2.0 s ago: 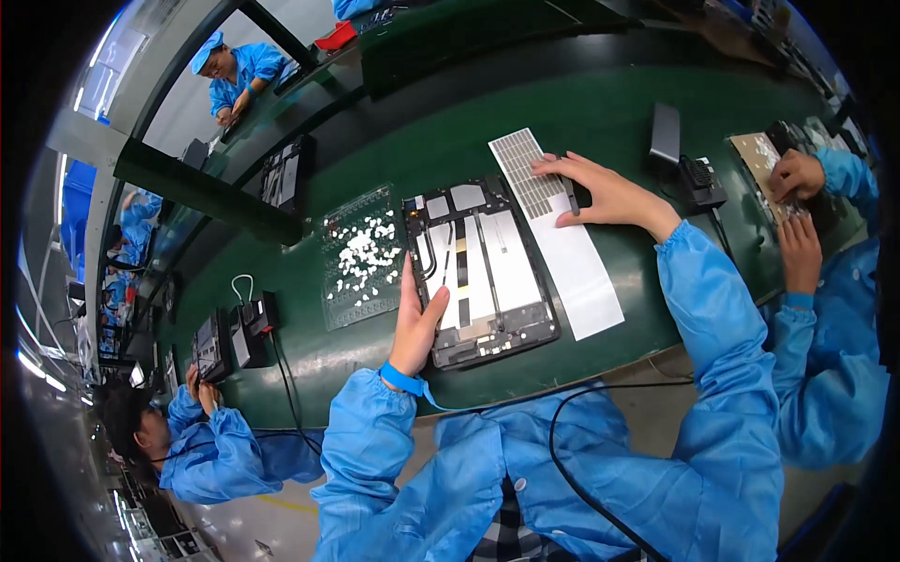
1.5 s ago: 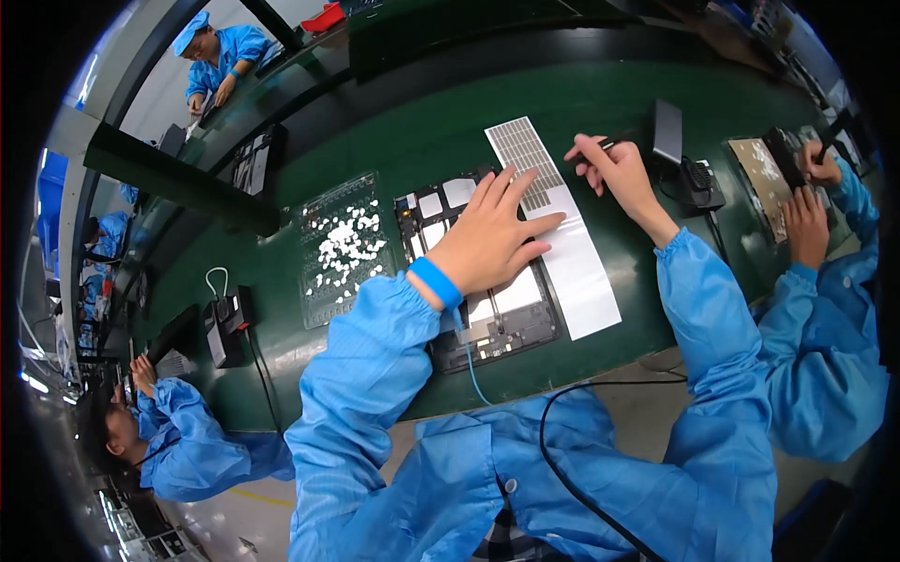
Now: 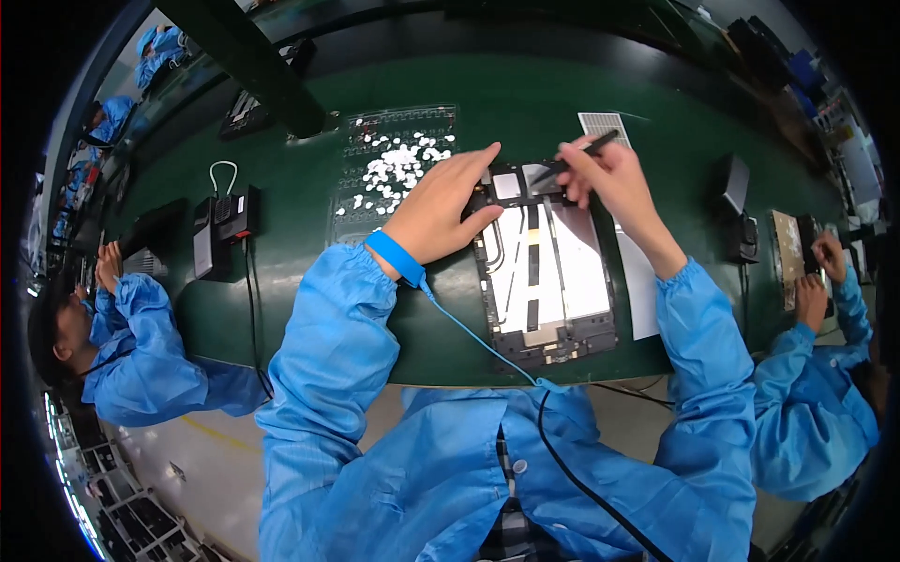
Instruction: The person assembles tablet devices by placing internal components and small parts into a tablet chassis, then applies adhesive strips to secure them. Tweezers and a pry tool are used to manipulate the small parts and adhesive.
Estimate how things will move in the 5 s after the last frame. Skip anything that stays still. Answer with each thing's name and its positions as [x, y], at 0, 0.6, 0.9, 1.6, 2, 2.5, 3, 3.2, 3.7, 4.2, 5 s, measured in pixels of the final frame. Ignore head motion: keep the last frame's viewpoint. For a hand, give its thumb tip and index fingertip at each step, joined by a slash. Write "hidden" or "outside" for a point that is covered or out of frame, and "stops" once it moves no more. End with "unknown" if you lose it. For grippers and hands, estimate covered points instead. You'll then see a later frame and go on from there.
black tweezers: [577, 156] [542, 151] [545, 146] [654, 180] [654, 180] [661, 160] [591, 148] [592, 149] [628, 156] [457, 194] [470, 130]
left hand: [498, 210]/[496, 149] [490, 218]/[492, 184] [491, 216]/[503, 193] [605, 227]/[621, 213] [608, 227]/[622, 211] [575, 186]/[590, 168] [530, 196]/[542, 177] [536, 198]/[552, 180] [542, 219]/[560, 185] [354, 201]/[348, 175] [414, 187]/[418, 167]
right hand: [564, 147]/[561, 157] [524, 145]/[530, 161] [530, 140]/[532, 151] [651, 171]/[645, 176] [652, 170]/[645, 175] [656, 146]/[644, 156] [579, 138]/[576, 155] [581, 138]/[578, 155] [607, 148]/[597, 139] [445, 204]/[424, 194] [453, 176]/[455, 154]

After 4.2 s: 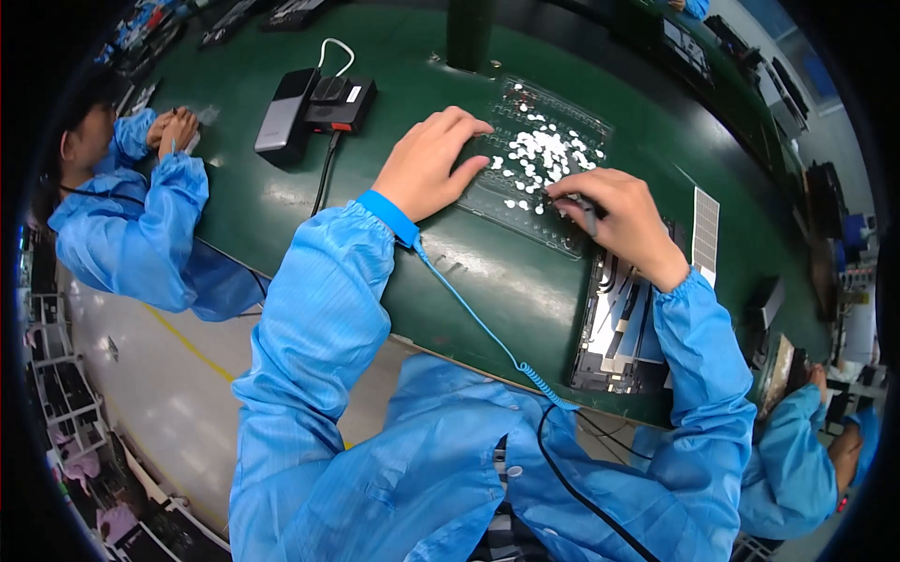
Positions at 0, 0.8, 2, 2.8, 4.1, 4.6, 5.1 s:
open tablet chassis: [623, 312] [623, 312] [623, 312] [623, 312] [609, 306] stops
black tweezers: [588, 205] [632, 160] [612, 180] [631, 172] [696, 242] stops
small dark component: hidden [581, 178] [562, 182] [582, 168] [664, 245] stops
left hand: [477, 156]/[485, 128] [560, 180]/[569, 163] [551, 186]/[548, 176] [572, 178]/[572, 162] [659, 253]/[655, 243] stops
right hand: [568, 207]/[559, 189] [593, 188]/[608, 171] [579, 175]/[597, 167] [598, 175]/[620, 157] [671, 247]/[685, 238] [661, 251]/[683, 232] [662, 252]/[679, 232]

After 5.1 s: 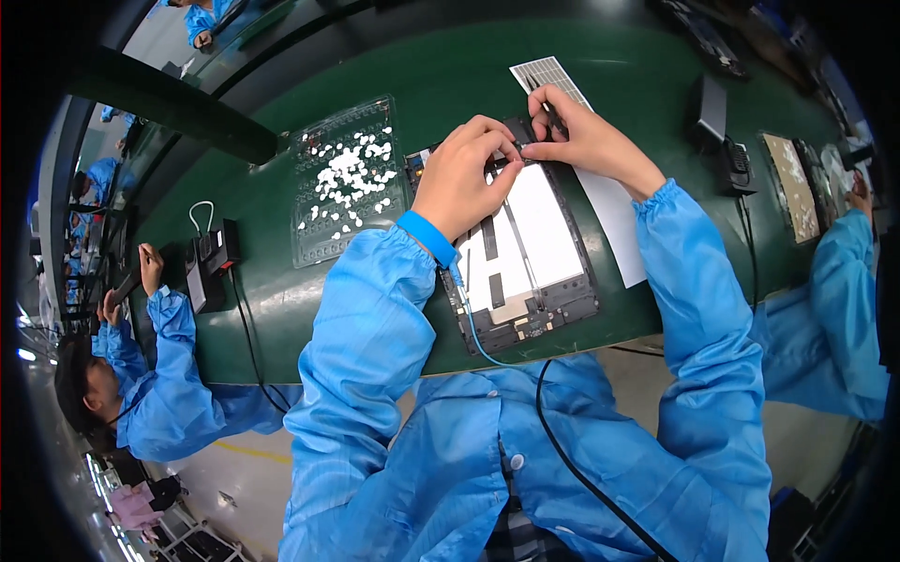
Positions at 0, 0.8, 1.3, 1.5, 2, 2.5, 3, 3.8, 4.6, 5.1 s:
open tablet chassis: [513, 239] [493, 241] [467, 138] [425, 122] [457, 130] [497, 87] [281, 59] [247, 95] stops
open tablet chassis: hidden outside outside outside outside outside outside outside outside [584, 121]
black tweezers: [548, 112] [607, 214] [644, 161] [627, 164] [619, 163] hidden hidden hidden hidden outside
left hand: [514, 163]/[506, 158] [474, 206]/[449, 155] [474, 171]/[452, 132] [443, 157]/[422, 126] [450, 166]/[435, 135] [516, 198]/[535, 213] [554, 223]/[568, 219] [556, 241]/[572, 239] [568, 258]/[577, 251] [455, 166]/[520, 166]
right hand: [526, 152]/[532, 119] [569, 240]/[598, 229] [602, 152]/[636, 146] [604, 155]/[617, 147] [586, 184]/[614, 162] [647, 135]/[653, 120] [359, 29]/[375, 16] outside outside [673, 31]/[661, 21]

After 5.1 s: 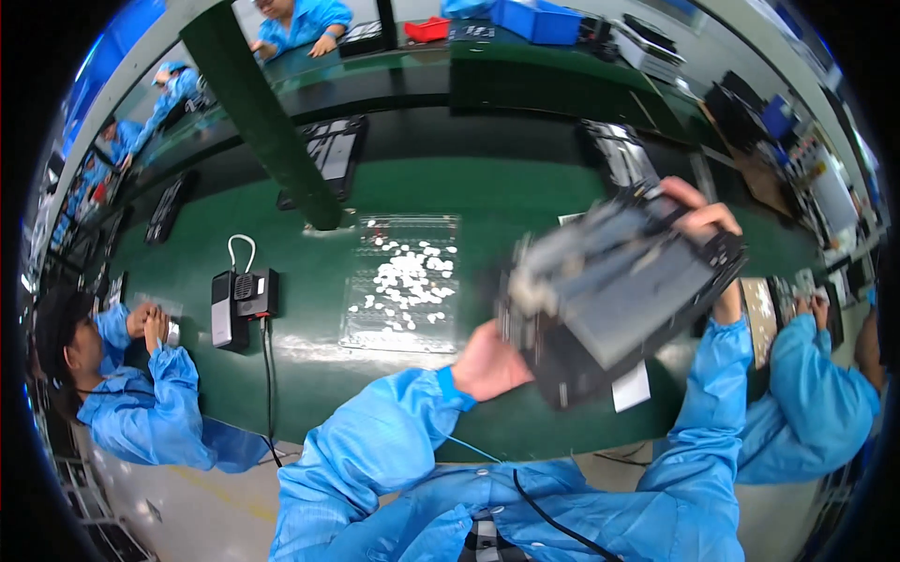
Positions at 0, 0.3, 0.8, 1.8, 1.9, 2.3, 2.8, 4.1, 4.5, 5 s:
open tablet chassis: [616, 291] [546, 348] [533, 337] [544, 353] [544, 353] [544, 353] [536, 358] [534, 362] [534, 363] [544, 362]
black tweezers: [706, 180] [638, 265] [655, 265] [630, 267] [631, 266] [658, 252] [564, 247] [539, 253] [535, 255] [653, 247]
left hand: [507, 299]/[556, 309] [497, 357]/[488, 304] [494, 359]/[477, 298] [592, 315]/[599, 301] [594, 316]/[599, 301] [581, 292]/[606, 266] [499, 312]/[493, 252] [494, 318]/[491, 288] [496, 318]/[500, 295] [528, 316]/[541, 302]
right hand: [694, 228]/[688, 217] [622, 277]/[615, 250] [639, 256]/[626, 243] [624, 263]/[618, 267] [624, 261]/[617, 266] [656, 242]/[641, 242] [547, 245]/[542, 250] [529, 248]/[529, 258] [525, 250]/[526, 260] [640, 240]/[632, 238]

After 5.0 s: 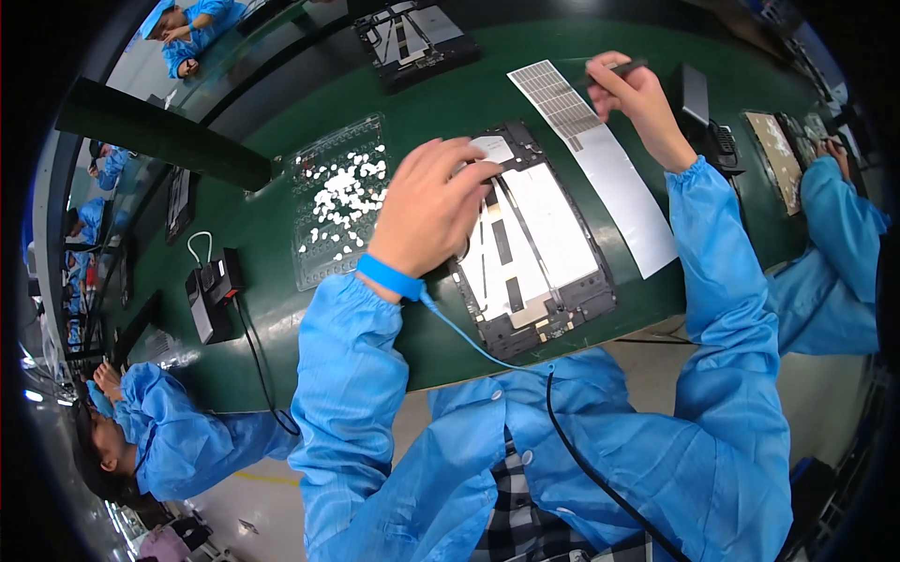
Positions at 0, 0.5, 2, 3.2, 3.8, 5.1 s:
open tablet chassis: [526, 242] [515, 253] [523, 245] [507, 254] stops
black tweezers: [616, 73] [608, 113] [528, 103] [371, 166] [301, 142] [314, 145]
left hand: [482, 192]/[491, 170] [569, 179]/[574, 159] [480, 167]/[488, 154] [306, 237]/[294, 224] [307, 198]/[293, 181] [303, 199]/[290, 195]
right hand: [595, 67]/[586, 70] [599, 106]/[597, 114] [515, 96]/[520, 108] [362, 179]/[346, 172] [325, 146]/[302, 155] [299, 180]/[298, 160]

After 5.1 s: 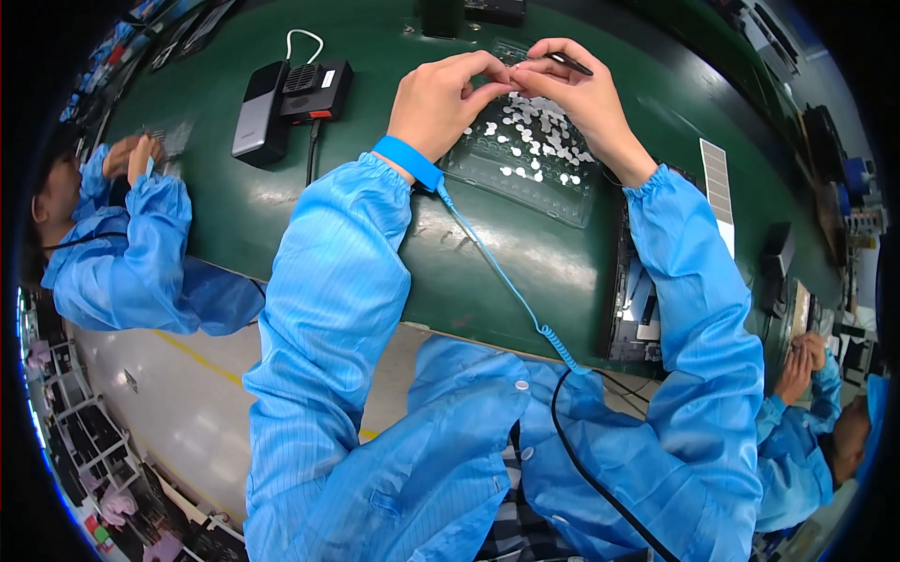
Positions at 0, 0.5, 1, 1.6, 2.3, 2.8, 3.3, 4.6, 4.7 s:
open tablet chassis: [637, 281] [637, 281] [637, 281] [654, 279] [634, 270] [634, 270] [627, 268] [677, 57] [658, 44]
black tweezers: [562, 60] [577, 60] [702, 108] [722, 200] [709, 197] [698, 186] [691, 180] hidden hidden
small dark component: [509, 76] [519, 81] [634, 97] [696, 206] [681, 199] hidden hidden hidden hidden
left hand: [509, 90]/[499, 75] [496, 98]/[492, 90] [626, 113]/[625, 102] [694, 196]/[698, 187] [676, 209]/[675, 201] [677, 207]/[675, 196] [673, 201]/[673, 193] [694, 241]/[671, 165] [696, 245]/[682, 176]
right hand: [522, 72]/[527, 55] [532, 67]/[544, 54] [668, 103]/[666, 87] [691, 210]/[711, 189] [684, 202]/[694, 182] [675, 200]/[683, 174] [671, 202]/[677, 169] [715, 83]/[724, 80] [688, 59]/[699, 58]

